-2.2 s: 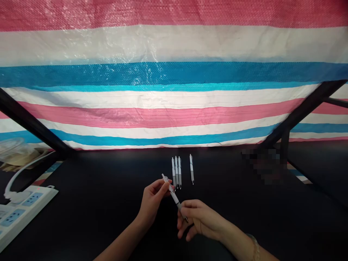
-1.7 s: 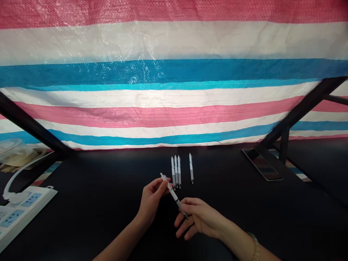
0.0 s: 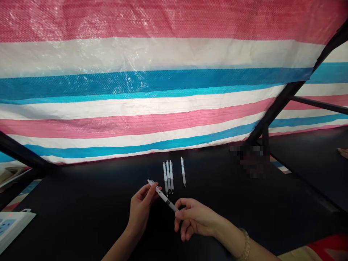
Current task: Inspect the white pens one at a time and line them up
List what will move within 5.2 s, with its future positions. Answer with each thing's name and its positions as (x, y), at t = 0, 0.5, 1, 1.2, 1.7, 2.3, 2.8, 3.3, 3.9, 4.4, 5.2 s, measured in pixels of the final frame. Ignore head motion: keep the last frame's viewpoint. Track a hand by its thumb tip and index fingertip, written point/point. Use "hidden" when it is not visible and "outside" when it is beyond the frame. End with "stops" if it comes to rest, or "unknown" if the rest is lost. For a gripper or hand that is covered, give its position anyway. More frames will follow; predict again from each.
white pen with grey grip: (165, 198) (164, 198) (165, 198) (165, 199) (163, 198) (164, 198) (166, 200) (166, 198) (164, 197) (164, 198) (165, 207)
left hand: (156, 186)/(157, 185) (155, 185)/(156, 185) (156, 185)/(157, 184) (156, 185)/(157, 184) (149, 182)/(150, 180) (152, 183)/(153, 183) (158, 187)/(158, 186) (156, 185)/(158, 186) (157, 186)/(159, 186) (157, 188)/(158, 187) (163, 189)/(159, 180)
right hand: (175, 215)/(176, 210) (177, 209)/(175, 208) (175, 216)/(175, 214) (175, 215)/(177, 213) (176, 222)/(179, 216) (176, 221)/(179, 215) (176, 203)/(172, 215) (174, 208)/(174, 212) (172, 207)/(173, 216) (171, 211)/(175, 217) (172, 209)/(167, 214)

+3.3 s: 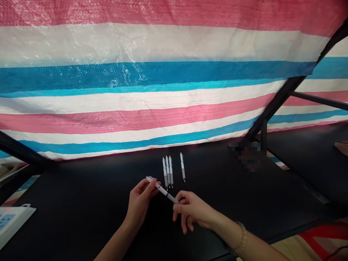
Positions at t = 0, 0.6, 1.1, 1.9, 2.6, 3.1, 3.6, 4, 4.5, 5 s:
white pen with grey grip: (165, 192) (163, 191) (163, 192) (164, 200) (163, 199) (162, 176) stops
white pen with grey grip: (182, 166) (182, 166) (182, 166) (182, 166) (182, 166) (182, 166) (183, 171) (187, 175) (168, 195) (169, 202)
left hand: (156, 180)/(157, 180) (156, 181)/(158, 180) (156, 182)/(157, 182) (162, 183)/(158, 175) (159, 182)/(156, 175) (161, 163)/(159, 156) (156, 187)/(156, 178) (155, 188)/(154, 178) (159, 191)/(161, 191) (163, 199)/(160, 202)
right hand: (173, 201)/(173, 205) (171, 200)/(172, 209) (170, 204)/(174, 210) (171, 203)/(166, 207) (173, 201)/(167, 206) (174, 200)/(169, 204) (188, 189)/(179, 189) (196, 177)/(197, 174) (176, 198)/(172, 206) (177, 204)/(178, 214)

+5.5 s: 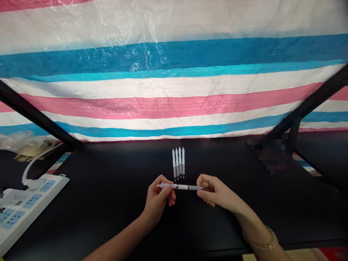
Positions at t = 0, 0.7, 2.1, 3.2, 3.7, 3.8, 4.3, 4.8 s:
white pen with grey grip: (182, 187) (182, 186) (183, 188) (180, 186) (180, 186) (180, 186) (172, 185) (171, 189)
left hand: (173, 184)/(172, 186) (172, 184)/(172, 187) (177, 188)/(173, 190) (174, 184)/(171, 187) (173, 183)/(172, 186) (174, 184)/(173, 186) (170, 177)/(169, 166) (171, 176)/(166, 166)
right hand: (195, 189)/(200, 193) (199, 180)/(204, 197) (197, 191)/(201, 189) (195, 188)/(195, 185) (195, 188)/(199, 196) (195, 187)/(201, 200) (187, 192)/(184, 193) (188, 192)/(185, 193)

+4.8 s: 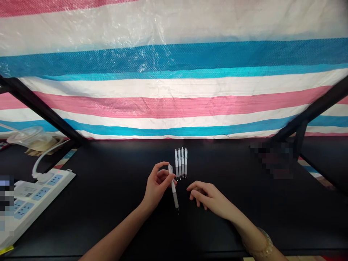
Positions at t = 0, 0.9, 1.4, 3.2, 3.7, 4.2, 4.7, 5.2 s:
white pen with grey grip: (177, 165) (177, 165) (177, 165) (177, 165) (177, 165) (177, 165) (187, 167) (189, 167)
white pen with grey grip: (173, 188) (169, 177) (173, 166) (186, 170) (186, 170) (186, 170) (184, 168) (187, 167)
white pen with grey grip: (179, 164) (179, 164) (179, 164) (179, 164) (179, 164) (179, 164) (190, 167) (192, 166)
white pen with grey grip: (183, 162) (183, 162) (183, 162) (183, 162) (183, 162) (183, 162) (193, 165) (196, 165)
white pen with grey grip: (186, 162) (186, 162) (186, 162) (186, 162) (186, 162) (186, 162) (196, 166) (198, 165)
left hand: (174, 175)/(169, 165) (169, 162)/(163, 156) (171, 161)/(172, 155) unknown
right hand: (190, 191)/(187, 193) (193, 191)/(189, 192) (195, 185)/(191, 185) (223, 172)/(213, 167) (220, 175)/(209, 170) (218, 171)/(210, 164) (201, 182)/(194, 170) (204, 179)/(196, 170)

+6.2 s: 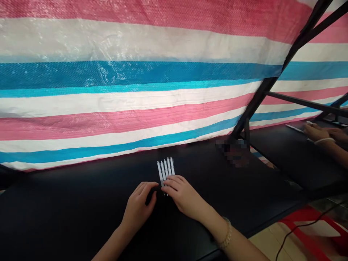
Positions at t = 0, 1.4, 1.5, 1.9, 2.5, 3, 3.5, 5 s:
white pen with grey grip: (161, 178) (148, 193) (149, 193) (156, 202) (153, 197) stops
left hand: (155, 191)/(160, 186) (148, 183)/(148, 174) (146, 183)/(149, 174) (155, 192)/(158, 188) (151, 187)/(156, 181) (151, 187)/(154, 179) (151, 187)/(153, 181) (151, 188)/(154, 186)
right hand: (173, 194)/(161, 190) (161, 216)/(157, 208) (160, 209)/(158, 199) (156, 218)/(158, 229) (159, 209)/(156, 219) (159, 212)/(157, 215) (159, 213)/(162, 217) (159, 207)/(156, 220)

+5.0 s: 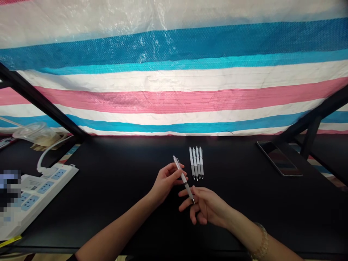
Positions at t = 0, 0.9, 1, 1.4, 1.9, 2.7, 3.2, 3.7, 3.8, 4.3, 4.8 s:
white pen with grey grip: (192, 163) (192, 163) (192, 163) (192, 163) (192, 163) (192, 163) (192, 163) (193, 164) (193, 165) (182, 177) (183, 184)
white pen with grey grip: (184, 179) (183, 177) (184, 177) (185, 179) (184, 184) (182, 180) (183, 162) stops
left hand: (183, 169)/(184, 168) (183, 169)/(184, 165) (183, 170)/(185, 166) (185, 171)/(187, 166) (186, 171)/(182, 158) (183, 167)/(178, 156) (185, 154)/(184, 142) (189, 183)/(188, 173) (189, 181)/(188, 174) (179, 165)/(182, 165) (182, 172)/(184, 172)
right hand: (189, 188)/(184, 198) (189, 188)/(185, 195) (188, 193)/(186, 195) (189, 192)/(184, 200) (194, 207)/(179, 195) (194, 207)/(180, 198) (201, 185)/(190, 182) (195, 184)/(191, 188) (197, 183)/(191, 185) (197, 197)/(189, 198) (188, 193)/(186, 207)

